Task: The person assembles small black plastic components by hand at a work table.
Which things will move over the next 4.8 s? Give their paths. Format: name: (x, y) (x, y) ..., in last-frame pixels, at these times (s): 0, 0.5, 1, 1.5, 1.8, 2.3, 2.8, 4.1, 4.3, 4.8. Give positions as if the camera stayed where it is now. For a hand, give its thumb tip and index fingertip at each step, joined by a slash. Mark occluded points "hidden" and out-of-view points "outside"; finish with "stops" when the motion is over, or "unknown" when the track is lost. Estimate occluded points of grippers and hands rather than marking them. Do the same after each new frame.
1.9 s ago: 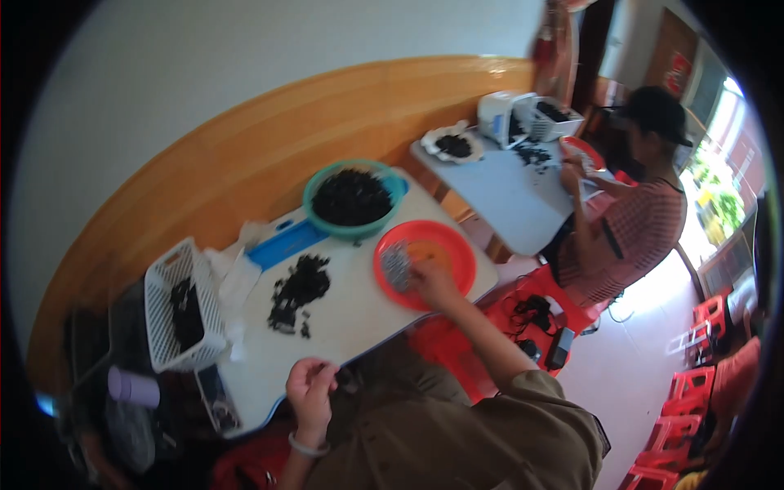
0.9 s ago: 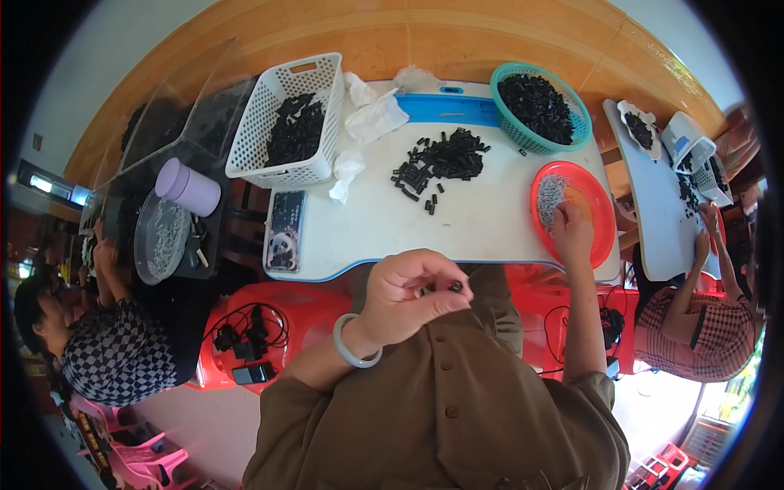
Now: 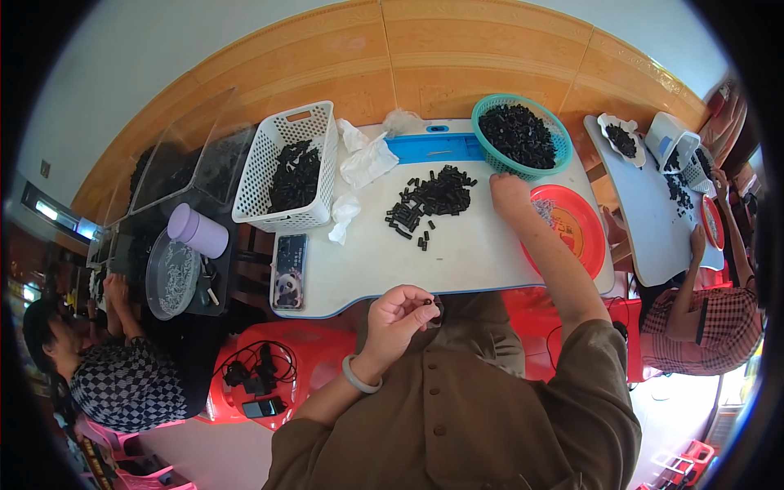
black plastic tube: (428, 301) (436, 297) (419, 302) (416, 295) (413, 296) (411, 299) (413, 302) (415, 318) (414, 317) hidden
short black plastic cap: (490, 210) (474, 241) hidden hidden hidden hidden hidden hidden hidden hidden
left hand: (431, 311)/(428, 300) (439, 307)/(436, 295) (421, 309)/(419, 300) (417, 302)/(417, 294) (415, 301)/(415, 295) (413, 306)/(413, 299) (415, 307)/(415, 300) (415, 330)/(422, 314) (414, 328)/(418, 310) unknown
right hand: (498, 190)/(499, 188) (481, 238)/(473, 229) (460, 232)/(456, 227) (430, 236)/(427, 233) (433, 231)/(433, 231) (440, 222)/(437, 219) (435, 236)/(435, 234) (444, 297)/(430, 289) (437, 283)/(431, 275) (447, 233)/(446, 227)

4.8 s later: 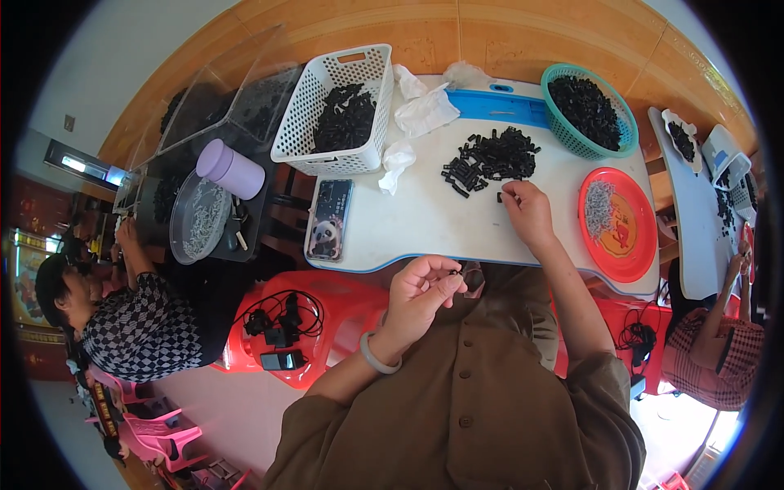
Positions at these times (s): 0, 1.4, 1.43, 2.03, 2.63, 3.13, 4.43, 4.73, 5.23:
black plastic tube: hidden (456, 277) (456, 277) (455, 276) (452, 274) (460, 263) (476, 303) (471, 303) (471, 300)
short black plastic cap: hidden hidden hidden hidden hidden (513, 212) (483, 299) (474, 299) (476, 296)
right hand: (507, 197)/(507, 192) (520, 173)/(514, 161) (518, 171)/(511, 157) (517, 193)/(507, 179) (499, 183)/(496, 176) (518, 215)/(510, 205) (485, 307)/(488, 294) (479, 305)/(480, 298) (489, 296)/(480, 294)

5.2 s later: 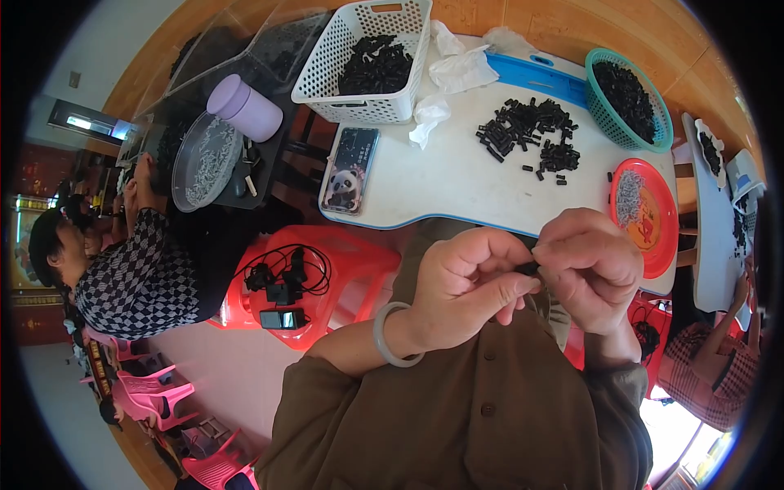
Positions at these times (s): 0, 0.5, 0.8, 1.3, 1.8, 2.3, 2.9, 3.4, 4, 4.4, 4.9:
black plastic tube: (523, 269) (519, 278) (515, 271) (527, 288) (525, 294) (513, 283) (519, 277) (519, 276) (515, 268) (503, 264) (506, 268)
short black plastic cap: (534, 266) (535, 272) (536, 275) (537, 282) (531, 288) (521, 279) (532, 271) (531, 271) (525, 262) hidden hidden
left hand: (522, 281)/(525, 265) (519, 288)/(521, 274) (516, 285)/(519, 271) (528, 305)/(527, 283) (524, 317)/(529, 293) (515, 296)/(514, 289) (522, 293)/(512, 285) (520, 289)/(515, 279) (512, 282)/(510, 274) (510, 274)/(505, 271) (511, 276)/(502, 272)
right hand: (546, 267)/(542, 263) (532, 280)/(533, 273) (530, 273)/(532, 269) (550, 288)/(540, 273) (539, 303)/(526, 271) (522, 282)/(525, 269) (539, 283)/(530, 257) (555, 261)/(504, 267) (541, 260)/(514, 235) (503, 268)/(508, 254) (505, 273)/(517, 253)

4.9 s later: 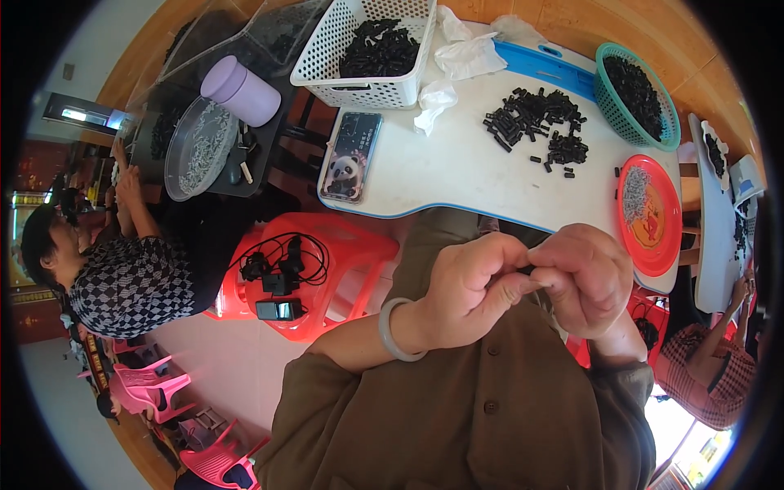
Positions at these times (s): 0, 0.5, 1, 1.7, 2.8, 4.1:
black plastic tube: (524, 269) (530, 282) (533, 286) (532, 298) (527, 275) (526, 269)
short black plastic cap: hidden hidden (565, 274) (548, 292) (541, 273) hidden
left hand: (528, 278)/(518, 273) (538, 293)/(529, 286) (534, 304)/(533, 290) (534, 315)/(527, 301) (526, 290)/(522, 277) (527, 277)/(535, 267)
right hand: (523, 276)/(538, 257) (528, 288)/(548, 269) (561, 276)/(564, 273) (534, 323)/(548, 282) (569, 261)/(509, 279) (531, 269)/(511, 278)

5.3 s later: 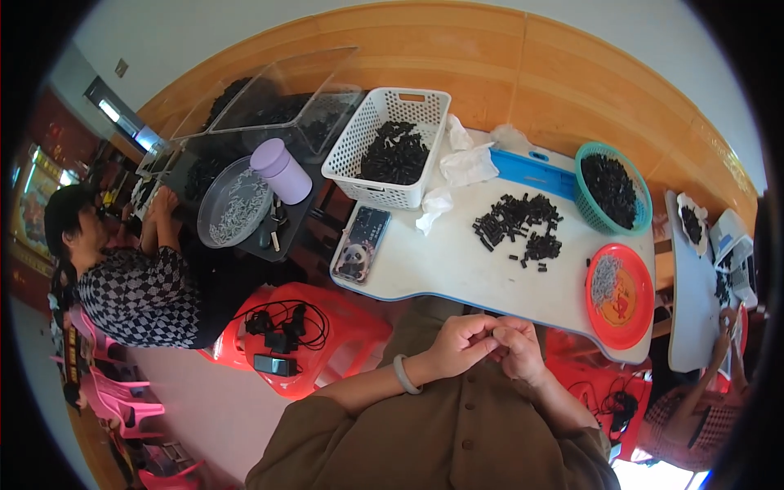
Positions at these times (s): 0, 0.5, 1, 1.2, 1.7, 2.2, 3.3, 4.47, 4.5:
black plastic tube: (490, 333) (471, 290) hidden hidden hidden hidden hidden hidden hidden
black plastic tube: hidden hidden (542, 269) (540, 268) (529, 286) (510, 316) (486, 313) (489, 325) (489, 325)
left hand: (496, 340)/(502, 334) (472, 301)/(475, 293) (405, 179)/(387, 158) (447, 241)/(442, 225) (509, 317)/(519, 300) (510, 325)/(514, 313) (488, 319)/(490, 318) (490, 332)/(487, 332) (490, 332)/(487, 332)
right hand: (498, 332)/(488, 337) (509, 304)/(511, 308) (542, 273)/(544, 266) (541, 274)/(542, 268) (519, 305)/(521, 291) (527, 328)/(531, 302) (607, 308)/(611, 309) stops

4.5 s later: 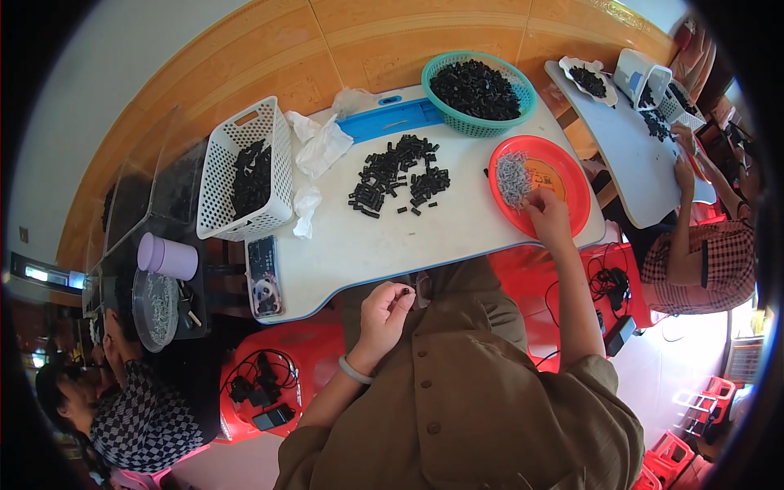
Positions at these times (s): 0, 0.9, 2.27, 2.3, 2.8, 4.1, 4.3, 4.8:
black plastic tube: (405, 290) (410, 289) (426, 315) (426, 315) (416, 310) (388, 303) stops
small metal spring: hidden (526, 195) (421, 306) (419, 306) (410, 304) hidden hidden hidden
short black plastic cap: hidden hidden hidden hidden hidden (432, 204) (432, 207) (417, 241)
left hand: (410, 296)/(408, 298) (414, 295)/(412, 297) (440, 327)/(427, 313) (440, 326)/(427, 313) (431, 319)/(415, 305) (399, 314)/(395, 304) stops
right hand: (528, 207)/(530, 205) (530, 191)/(530, 190) (431, 306)/(409, 293) (430, 307)/(408, 295) (417, 308)/(397, 298) (439, 207)/(437, 197) (436, 211)/(433, 204) (422, 239)/(414, 236)

